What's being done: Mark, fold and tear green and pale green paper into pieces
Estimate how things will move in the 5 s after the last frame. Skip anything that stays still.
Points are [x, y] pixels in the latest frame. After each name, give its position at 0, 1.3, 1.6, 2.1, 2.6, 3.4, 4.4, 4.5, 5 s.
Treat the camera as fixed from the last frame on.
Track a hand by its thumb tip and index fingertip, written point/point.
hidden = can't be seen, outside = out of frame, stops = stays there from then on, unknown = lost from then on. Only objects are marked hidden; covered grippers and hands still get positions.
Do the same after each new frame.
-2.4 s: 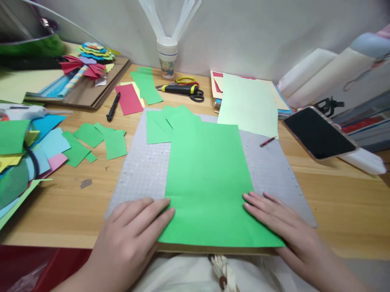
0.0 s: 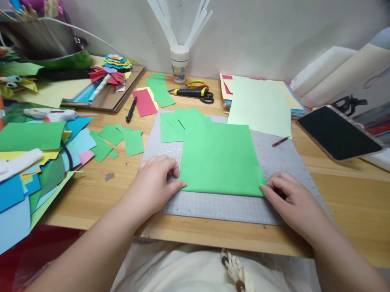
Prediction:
left hand: [184, 182]/[178, 177] [182, 181]/[188, 169] [182, 181]/[188, 170] [183, 181]/[188, 169] [183, 181]/[187, 170] [183, 180]/[187, 169] [184, 179]/[186, 168] stops
right hand: [260, 185]/[271, 198] [259, 182]/[268, 195] [259, 182]/[268, 195] [259, 182]/[267, 194] [264, 178]/[264, 170] [188, 207]/[180, 195] [229, 213]/[219, 192] [241, 214]/[229, 193] [291, 214]/[269, 199]

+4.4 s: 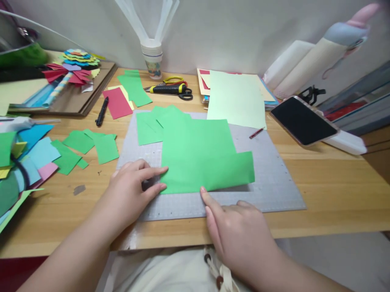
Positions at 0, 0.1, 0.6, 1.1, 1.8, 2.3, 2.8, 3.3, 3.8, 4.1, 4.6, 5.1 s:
large green paper sheet: [200, 160] [200, 159] [201, 157] [203, 149] [201, 144] [204, 142] [206, 141] [205, 141] [205, 141] [206, 141] [205, 147] [200, 150]
left hand: [164, 182]/[167, 171] [165, 182]/[166, 170] [166, 181]/[165, 170] [218, 198]/[226, 180] [228, 171]/[224, 158] [229, 167]/[222, 160] [233, 159]/[223, 159] [231, 156]/[222, 157] [231, 156]/[223, 157] [232, 156]/[230, 157] stops
right hand: [210, 211]/[201, 191] [221, 210]/[211, 190] [267, 203]/[248, 191] [263, 170]/[249, 165] [248, 149]/[233, 135] [248, 148]/[234, 136] [247, 149]/[233, 137] [247, 149]/[232, 137] [247, 149]/[232, 138] [246, 150]/[232, 138] [239, 182]/[230, 177] [185, 218]/[192, 192]

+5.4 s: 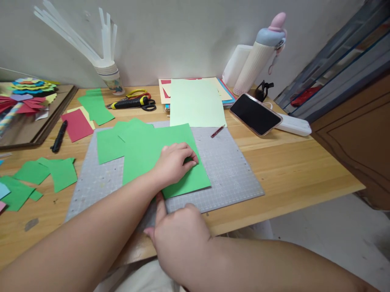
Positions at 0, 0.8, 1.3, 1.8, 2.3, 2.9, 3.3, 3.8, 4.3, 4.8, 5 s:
left hand: [194, 162]/[195, 163] [195, 162]/[195, 162] [192, 161]/[193, 160] [194, 162]/[193, 161] [194, 162]/[193, 161] [194, 162]/[193, 161] [194, 162]/[193, 161] [192, 161]/[193, 160] [190, 181]/[194, 182] [190, 198]/[209, 188] [191, 198]/[208, 188]
right hand: [151, 233]/[156, 206] [213, 209]/[212, 185] [195, 191]/[190, 169] [205, 210]/[193, 191] [197, 215]/[190, 202] [187, 219]/[183, 207] [217, 203]/[211, 196] [187, 199]/[190, 169] [211, 189]/[197, 171] [217, 186]/[198, 171] [216, 187]/[197, 171]

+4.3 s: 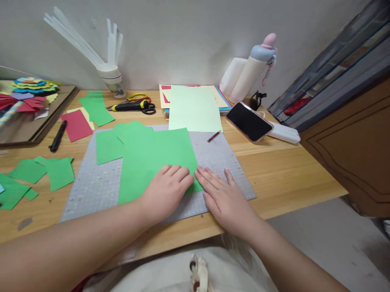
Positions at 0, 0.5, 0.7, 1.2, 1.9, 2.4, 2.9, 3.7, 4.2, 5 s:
large green paper sheet: [157, 164] [157, 165] [158, 165] [160, 165] [161, 169] [160, 170] [158, 169] [120, 118] [124, 183] [154, 194]
left hand: [187, 184]/[191, 185] [186, 200]/[204, 191] [187, 200]/[203, 191] [151, 211]/[176, 201] [74, 243]/[120, 217] [108, 218]/[122, 204] [139, 196]/[134, 176] [75, 171]/[104, 161] unknown
right hand: [207, 192]/[194, 174] [212, 189]/[194, 174] [212, 189]/[194, 175] [212, 190]/[195, 175] [210, 192]/[195, 178] [205, 192]/[194, 178] [180, 191]/[176, 160] [142, 211]/[132, 169] [174, 201]/[149, 199] [200, 206]/[180, 194]

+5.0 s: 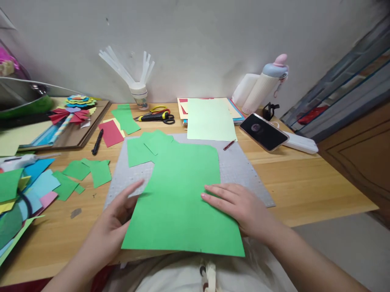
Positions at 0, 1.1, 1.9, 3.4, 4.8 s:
large green paper sheet: [182, 193] [175, 174] [175, 168] stops
left hand: [146, 217]/[143, 186] [141, 216]/[156, 198] [151, 197]/[144, 204] [185, 213]/[190, 194] [153, 222]/[158, 205]
right hand: [222, 207]/[203, 195] [226, 203]/[205, 193] [211, 185]/[217, 192] [192, 215]/[190, 195] [220, 204]/[210, 192]

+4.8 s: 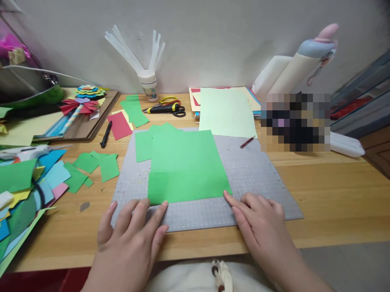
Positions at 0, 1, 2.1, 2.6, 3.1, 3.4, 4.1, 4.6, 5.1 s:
large green paper sheet: [185, 167] [186, 168] [198, 227] [190, 228] [217, 200] [222, 197] stops
left hand: [160, 225]/[165, 205] [164, 192]/[161, 170] unknown
right hand: [235, 210]/[224, 194] [234, 186]/[231, 173] [245, 179]/[245, 200] [257, 198]/[227, 207] [276, 174]/[269, 163] [265, 228]/[271, 242] [267, 157]/[265, 143] [255, 160]/[251, 143] [255, 161]/[254, 144]

